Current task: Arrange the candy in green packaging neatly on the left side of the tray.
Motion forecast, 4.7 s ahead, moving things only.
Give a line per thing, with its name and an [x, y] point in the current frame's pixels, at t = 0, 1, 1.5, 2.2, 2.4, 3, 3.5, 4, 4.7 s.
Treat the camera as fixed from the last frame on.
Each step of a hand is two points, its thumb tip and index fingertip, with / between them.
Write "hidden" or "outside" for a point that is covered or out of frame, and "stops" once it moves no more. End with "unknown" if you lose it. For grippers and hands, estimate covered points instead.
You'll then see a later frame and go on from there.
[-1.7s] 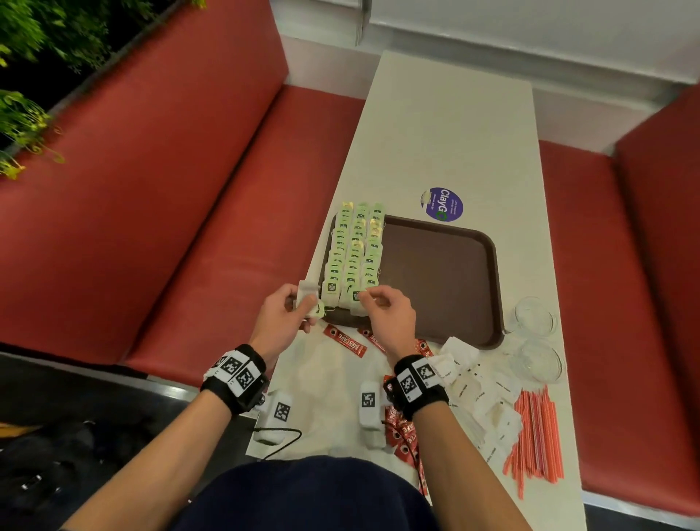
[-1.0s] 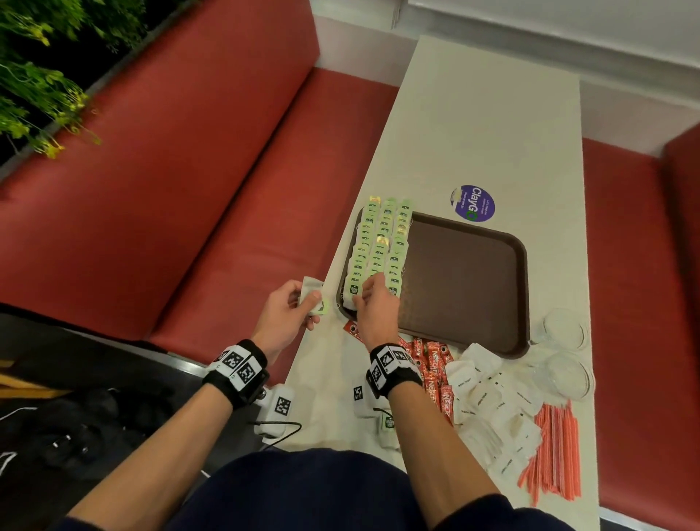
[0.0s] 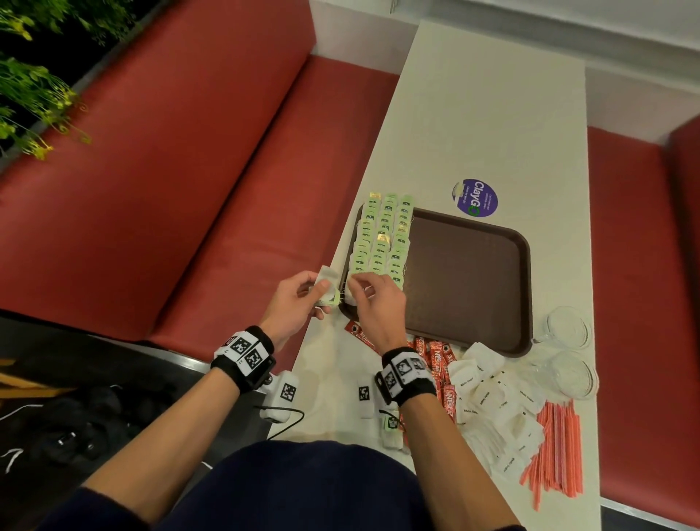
green candy packet: [328, 286] [351, 281] [337, 284] [356, 285] stops
small bunch of green candy packets: [392, 429] [392, 429] [392, 429] [392, 429] [392, 429] [392, 429] [392, 429] [391, 418] [394, 409]
left hand: [327, 282]/[329, 289] [360, 281]/[367, 278] [340, 287]/[341, 275] [366, 282]/[364, 274] [349, 290]/[343, 273] [372, 307]/[379, 290] [376, 305]/[383, 290] [359, 386]/[360, 385] [401, 438]/[396, 412]
right hand: [354, 279]/[354, 278] [383, 289]/[385, 285] [374, 298]/[377, 297] [410, 287]/[418, 285] [404, 300]/[412, 299] [389, 307]/[397, 302] [395, 298]/[404, 295] [387, 439]/[391, 399] [418, 448]/[428, 412]

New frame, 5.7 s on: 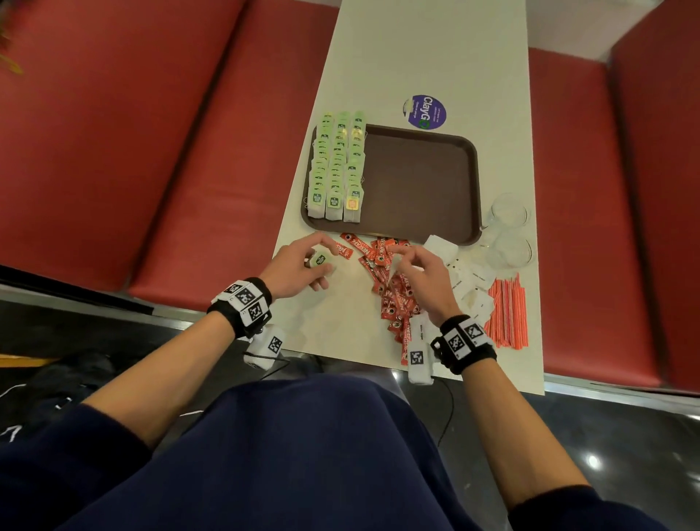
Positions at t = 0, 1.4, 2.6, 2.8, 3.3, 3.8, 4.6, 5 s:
small bunch of green candy packets: [319, 259] [310, 200] [300, 187] [302, 188] [306, 189] [322, 183] [317, 209] [317, 205]
left hand: [332, 265]/[335, 256] [323, 209]/[315, 199] [314, 195]/[305, 183] [316, 194]/[306, 179] [319, 196]/[307, 187] [323, 189]/[320, 182] [304, 208]/[307, 201] [315, 206]/[312, 199]
right hand: [400, 262]/[406, 274] [361, 216]/[362, 214] [340, 209]/[344, 207] [338, 210]/[344, 210] [334, 187]/[344, 198] [329, 171]/[333, 166] [335, 199]/[319, 193] [336, 194]/[342, 182]

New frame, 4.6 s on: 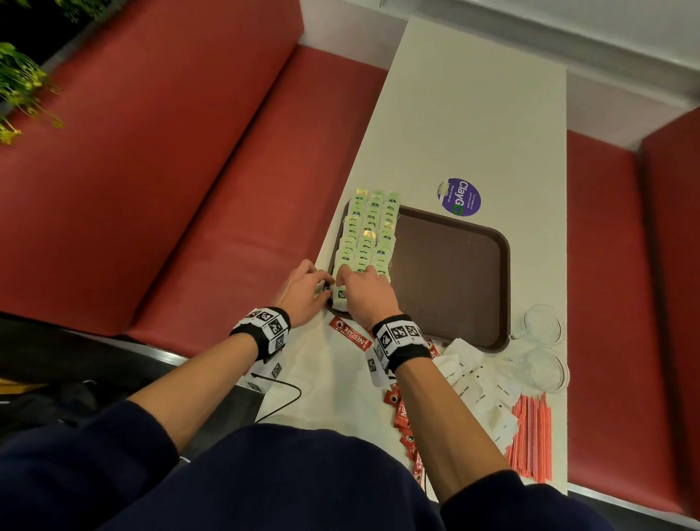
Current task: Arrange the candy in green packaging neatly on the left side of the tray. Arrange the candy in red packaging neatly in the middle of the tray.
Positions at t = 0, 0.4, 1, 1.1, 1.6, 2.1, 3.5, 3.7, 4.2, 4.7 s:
red Nescafe sachet: [351, 333] [351, 333] [351, 333] [351, 333] [351, 333] [351, 333] [356, 356] [354, 357] [354, 362] [355, 345]
left hand: [327, 292]/[330, 283] [339, 294]/[337, 285] [347, 301]/[342, 290] [354, 300]/[348, 289] [351, 301]/[349, 275] [352, 305]/[351, 276] [341, 359]/[345, 349] [342, 364]/[347, 349] [335, 367]/[342, 359] [365, 337]/[357, 343]
right hand: [361, 290]/[345, 280] [363, 285]/[371, 274] [373, 300]/[389, 297] [377, 301]/[385, 300] [384, 290]/[390, 282] [393, 259]/[386, 254] [385, 358]/[407, 345] [380, 385]/[406, 360] [391, 367]/[396, 347] [417, 348]/[418, 344]

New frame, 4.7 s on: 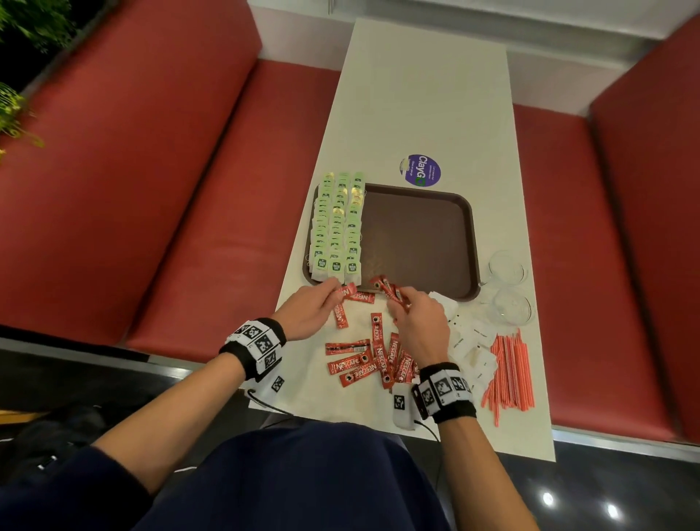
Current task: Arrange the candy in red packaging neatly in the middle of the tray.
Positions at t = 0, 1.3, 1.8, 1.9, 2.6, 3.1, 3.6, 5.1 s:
red Nescafe sachet: [388, 289] [393, 234] [390, 219] [390, 212] [381, 193] [377, 190] [381, 185] [381, 185]
red Nescafe sachet: hidden [351, 216] [348, 202] [343, 200] [316, 214] [323, 214] [337, 216] [385, 202]
red Nescafe sachet: hidden [362, 215] [357, 199] hidden hidden hidden hidden [322, 215]
left hand: [341, 292]/[336, 300] [379, 222]/[371, 234] [375, 208]/[367, 217] [366, 200]/[360, 210] [329, 211]/[333, 210] [332, 213]/[338, 212] [351, 218]/[353, 220] [337, 214]/[337, 225]
right hand: [391, 298]/[392, 296] [401, 246]/[409, 238] [408, 224]/[410, 217] [411, 220]/[412, 212] [399, 191]/[404, 185] [379, 204]/[380, 199] [352, 199]/[353, 196] [388, 207]/[388, 197]

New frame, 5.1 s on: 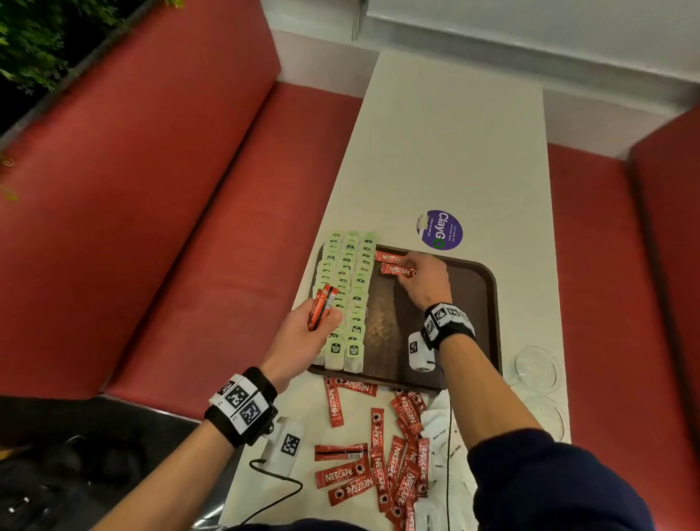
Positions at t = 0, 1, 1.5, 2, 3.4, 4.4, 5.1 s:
red Nescafe sachet: [320, 307] [321, 305] [351, 318] [367, 339] [374, 331] [370, 311] [391, 263]
red Nescafe sachet: hidden hidden [333, 321] [312, 333] [339, 335] [333, 305] [334, 316]
left hand: [337, 308]/[337, 317] [336, 308]/[340, 311] [352, 322]/[355, 312] [339, 335]/[339, 341] [367, 343]/[366, 336] [356, 308]/[353, 311] [326, 319]/[326, 321]
right hand: [400, 278]/[401, 266] [393, 269]/[397, 259] [361, 290]/[360, 308] [386, 349]/[394, 338] [390, 325]/[390, 328] [381, 318]/[383, 306] [396, 272]/[400, 261]

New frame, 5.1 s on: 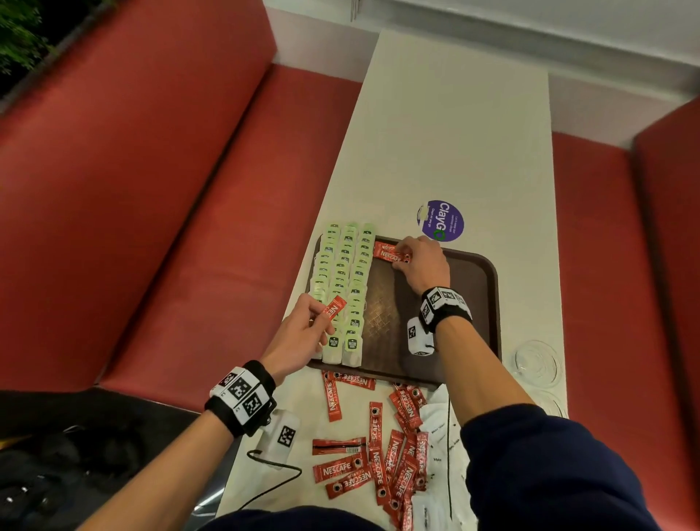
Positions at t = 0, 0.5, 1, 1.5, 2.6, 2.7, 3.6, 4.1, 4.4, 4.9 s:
red Nescafe sachet: [332, 310] [344, 309] [359, 312] [337, 307] [395, 271] [390, 268] [388, 269] [391, 282] stops
red Nescafe sachet: [331, 396] [331, 396] [331, 396] [331, 396] [331, 396] [331, 396] [331, 396] [331, 396] [324, 414] [304, 380]
red Nescafe sachet: [354, 380] [354, 380] [354, 380] [354, 380] [354, 380] [354, 380] [354, 380] [348, 382] [345, 393] [343, 391]
left hand: [324, 313]/[324, 316] [336, 310]/[336, 309] [354, 324]/[352, 322] [358, 326]/[358, 308] [300, 325]/[298, 313] [294, 328]/[290, 310] [295, 335]/[296, 316] [317, 402]/[332, 387] [306, 413]/[317, 406] [299, 405]/[305, 385]
right hand: [396, 265]/[400, 253] [393, 259]/[399, 248] [370, 301]/[376, 294] [372, 326]/[373, 319] [407, 282]/[410, 271] [403, 279]/[405, 266] [397, 271]/[403, 262] [365, 381]/[362, 380] [360, 401]/[359, 393] [354, 399]/[352, 391]

